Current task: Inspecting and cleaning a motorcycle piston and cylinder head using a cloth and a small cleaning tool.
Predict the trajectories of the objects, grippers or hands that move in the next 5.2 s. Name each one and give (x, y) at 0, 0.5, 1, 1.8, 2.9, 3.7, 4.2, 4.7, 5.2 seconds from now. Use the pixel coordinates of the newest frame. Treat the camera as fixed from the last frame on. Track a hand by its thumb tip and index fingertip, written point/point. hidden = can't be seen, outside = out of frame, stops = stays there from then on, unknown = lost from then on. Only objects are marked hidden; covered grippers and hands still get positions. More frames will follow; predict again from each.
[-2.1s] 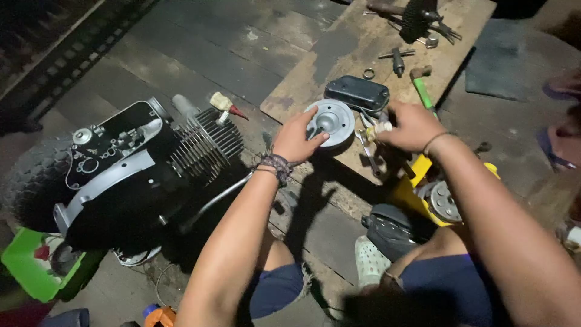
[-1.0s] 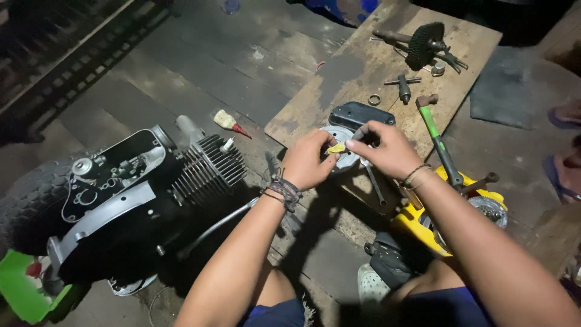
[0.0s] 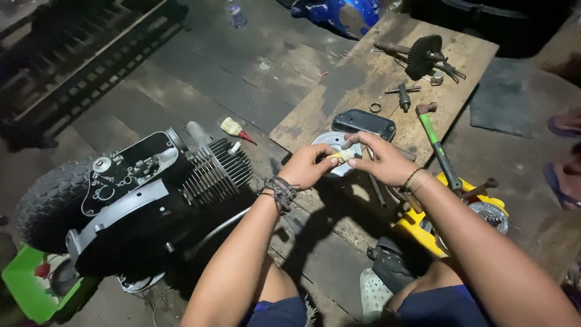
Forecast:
small yellow sealant tube: (340, 157) (337, 160) (322, 157) (326, 155) (341, 147) (358, 160) (357, 160) (356, 161) (358, 155)
left hand: (333, 162)/(334, 159) (336, 164)/(336, 161) (321, 159)/(321, 158) (325, 157)/(327, 156) (340, 150)/(342, 146) (326, 175)/(312, 147) (327, 175)/(314, 144) (323, 172)/(316, 143) (321, 172)/(319, 141)
right hand: (348, 162)/(348, 148) (349, 161)/(353, 162) (370, 173)/(375, 156) (359, 164)/(362, 151) (344, 155)/(350, 145) (360, 166)/(364, 157) (360, 164)/(362, 156) (360, 166)/(362, 157) (362, 160)/(365, 153)

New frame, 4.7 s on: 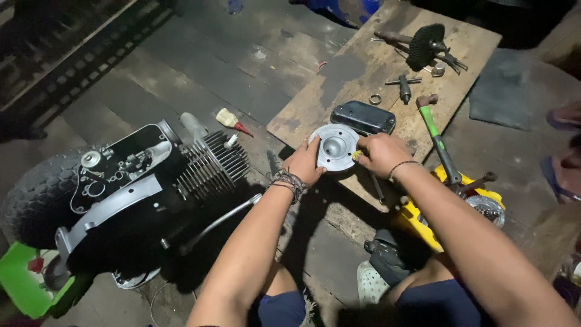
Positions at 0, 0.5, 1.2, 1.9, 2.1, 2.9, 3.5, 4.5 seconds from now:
small yellow sealant tube: (357, 154) (359, 149) (359, 149) (362, 145) (359, 149) (358, 152) (367, 140) (369, 138)
left hand: (323, 166)/(316, 136) (321, 166)/(319, 134) (339, 171)/(326, 130) (345, 172)/(322, 132) (341, 172)/(324, 131) (349, 171)/(327, 130) (344, 175)/(329, 131) (338, 177)/(330, 128)
right hand: (361, 159)/(363, 150) (363, 154)/(366, 146) (363, 153)/(366, 147) (364, 149)/(368, 145) (362, 154)/(366, 150) (360, 155)/(364, 150) (368, 147)/(371, 140) (371, 144)/(372, 137)

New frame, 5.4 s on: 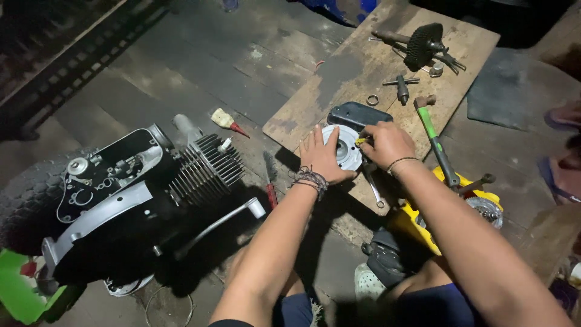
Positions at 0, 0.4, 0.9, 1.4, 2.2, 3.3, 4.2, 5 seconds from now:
small yellow sealant tube: (361, 141) (365, 136) (366, 128) (357, 135) (371, 121) (306, 128) (336, 146) (342, 153)
left hand: (355, 174)/(335, 126) (351, 179)/(335, 124) (350, 173)/(331, 116) (343, 178)/(323, 121) (347, 154)/(331, 134) (310, 134)/(313, 130) (331, 156)/(336, 145) (338, 161)/(336, 155)
right hand: (365, 146)/(368, 137) (368, 143)/(370, 135) (368, 135)/(371, 120) (360, 140)/(358, 116) (382, 125)/(387, 116) (374, 174)/(373, 158) (350, 152)/(350, 135) (350, 141)/(364, 159)

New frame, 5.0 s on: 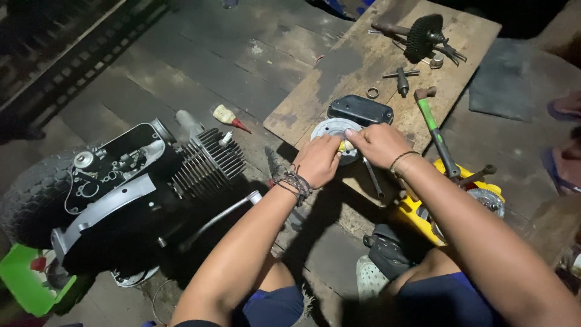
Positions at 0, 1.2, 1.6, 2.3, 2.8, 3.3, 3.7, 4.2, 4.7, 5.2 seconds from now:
small yellow sealant tube: (343, 146) (351, 150) (362, 149) (376, 170) (363, 173) stops
left hand: (339, 154)/(338, 148) (345, 155)/(340, 152) (344, 155)/(340, 133) (324, 168)/(306, 143) (334, 161)/(310, 129) stops
right hand: (351, 134)/(365, 152) (355, 145)/(358, 153) (369, 144)/(376, 150) (387, 167)/(395, 162) (373, 163)/(363, 128) (371, 170)/(358, 137) (370, 179)/(360, 145) (370, 170)/(362, 135) (367, 177)/(360, 147) (370, 174)/(365, 144)

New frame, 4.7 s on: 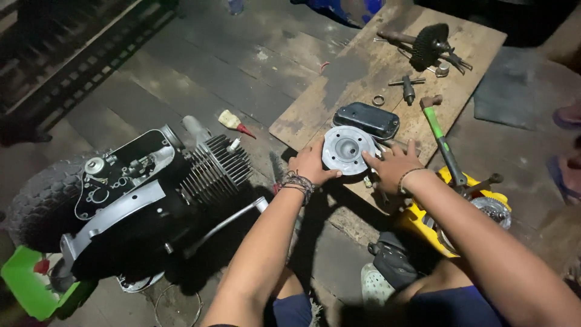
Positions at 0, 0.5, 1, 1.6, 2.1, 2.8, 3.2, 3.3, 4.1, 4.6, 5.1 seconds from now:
left hand: (341, 172)/(322, 137) (342, 170)/(321, 137) (343, 170)/(323, 137) (345, 171)/(323, 138) (346, 172)/(321, 143) (350, 171)/(320, 149) (353, 174)/(320, 153) (353, 175)/(320, 151) (356, 174)/(329, 129) (354, 176)/(331, 128) (350, 177)/(334, 129)
right hand: (374, 184)/(368, 154) (377, 181)/(372, 150) (376, 180)/(377, 145) (370, 192)/(362, 160) (370, 192)/(361, 159) (370, 183)/(355, 163) (378, 189)/(367, 156) (381, 184)/(373, 147) (379, 179)/(370, 147) (378, 178)/(367, 147) (376, 152)/(357, 131)

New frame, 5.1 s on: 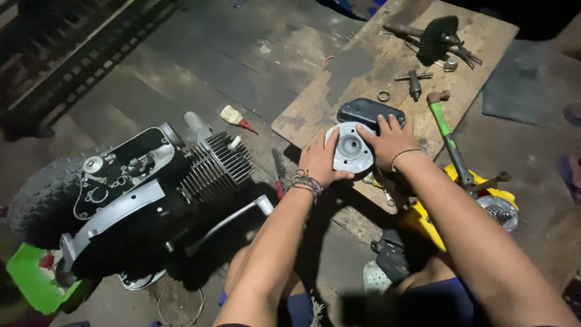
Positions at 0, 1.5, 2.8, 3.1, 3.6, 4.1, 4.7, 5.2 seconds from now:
left hand: (352, 175)/(336, 126) (358, 173)/(322, 135) (355, 170)/(319, 134) (353, 174)/(320, 133) (353, 172)/(320, 132) (353, 172)/(320, 134) (353, 170)/(319, 133) (353, 170)/(323, 130)
right hand: (379, 148)/(360, 127) (384, 187)/(373, 154) (384, 182)/(375, 149) (379, 177)/(373, 142) (383, 175)/(376, 144) (385, 178)/(374, 147) (384, 174)/(376, 141) (386, 168)/(381, 133)

